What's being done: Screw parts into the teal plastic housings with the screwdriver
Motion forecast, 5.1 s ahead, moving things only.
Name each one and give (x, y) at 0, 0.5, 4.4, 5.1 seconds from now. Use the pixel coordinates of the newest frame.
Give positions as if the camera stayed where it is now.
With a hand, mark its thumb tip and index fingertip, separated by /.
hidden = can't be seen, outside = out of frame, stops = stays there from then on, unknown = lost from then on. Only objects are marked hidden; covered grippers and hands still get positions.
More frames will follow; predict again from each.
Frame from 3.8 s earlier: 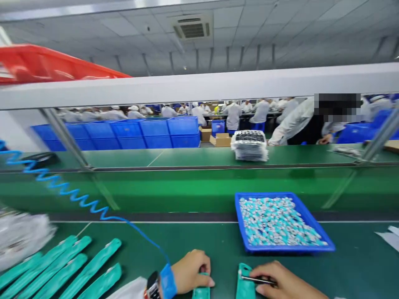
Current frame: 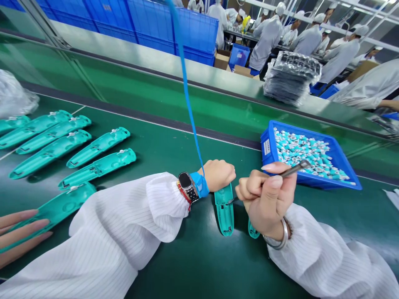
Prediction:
metal screwdriver: (269, 182) (265, 188) (215, 131) (223, 131)
right hand: (275, 176)/(267, 175) (269, 185)/(261, 188) (209, 114)/(217, 134) (218, 116)/(221, 136)

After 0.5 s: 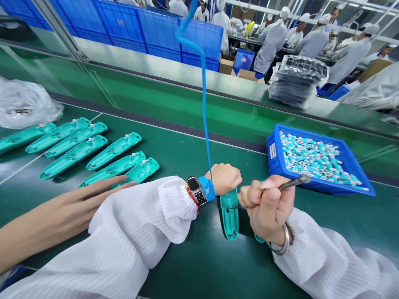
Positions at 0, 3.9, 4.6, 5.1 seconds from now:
metal screwdriver: (271, 191) (222, 136) (229, 136) (227, 137)
left hand: (240, 177)/(231, 184) (242, 187)/(234, 183) stops
right hand: (275, 189)/(268, 192) (216, 120)/(223, 139) (224, 121)/(227, 141) unknown

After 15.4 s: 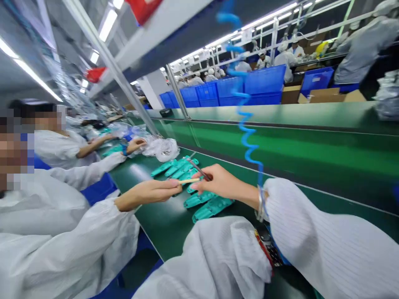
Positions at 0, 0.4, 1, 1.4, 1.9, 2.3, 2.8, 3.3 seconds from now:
metal screwdriver: (199, 170) (299, 133) outside hidden outside outside outside outside
beige pen-like stick: (189, 181) (269, 148) (362, 288) outside outside outside outside outside
teal plastic housing: hidden hidden (327, 286) (333, 285) (285, 279) stops
right hand: (190, 185)/(192, 181) (260, 149)/(254, 150) (359, 274)/(373, 288) outside outside outside outside outside

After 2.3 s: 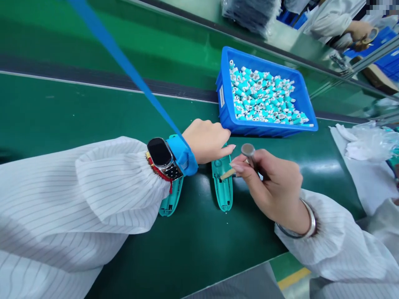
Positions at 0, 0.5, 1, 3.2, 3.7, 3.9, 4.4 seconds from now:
metal screwdriver: (254, 164) (237, 170) (240, 178) (236, 167) (233, 181) (236, 197) (228, 229)
beige pen-like stick: (236, 169) (235, 170) (233, 179) (225, 177) (223, 182) (227, 188) (225, 207)
teal plastic housing: (223, 179) (220, 185) (219, 189) (215, 196) stops
left hand: (235, 145)/(219, 140) (235, 146)/(219, 143) (236, 150)/(220, 148) (234, 157)/(221, 156) (237, 155)/(224, 152) (236, 153)/(224, 151) (237, 153)/(221, 153)
right hand: (232, 168)/(236, 172) (225, 173)/(233, 179) (227, 184)/(223, 188) (220, 181)/(228, 190) (217, 188)/(220, 194) (225, 195)/(220, 199) (217, 211)/(218, 216)

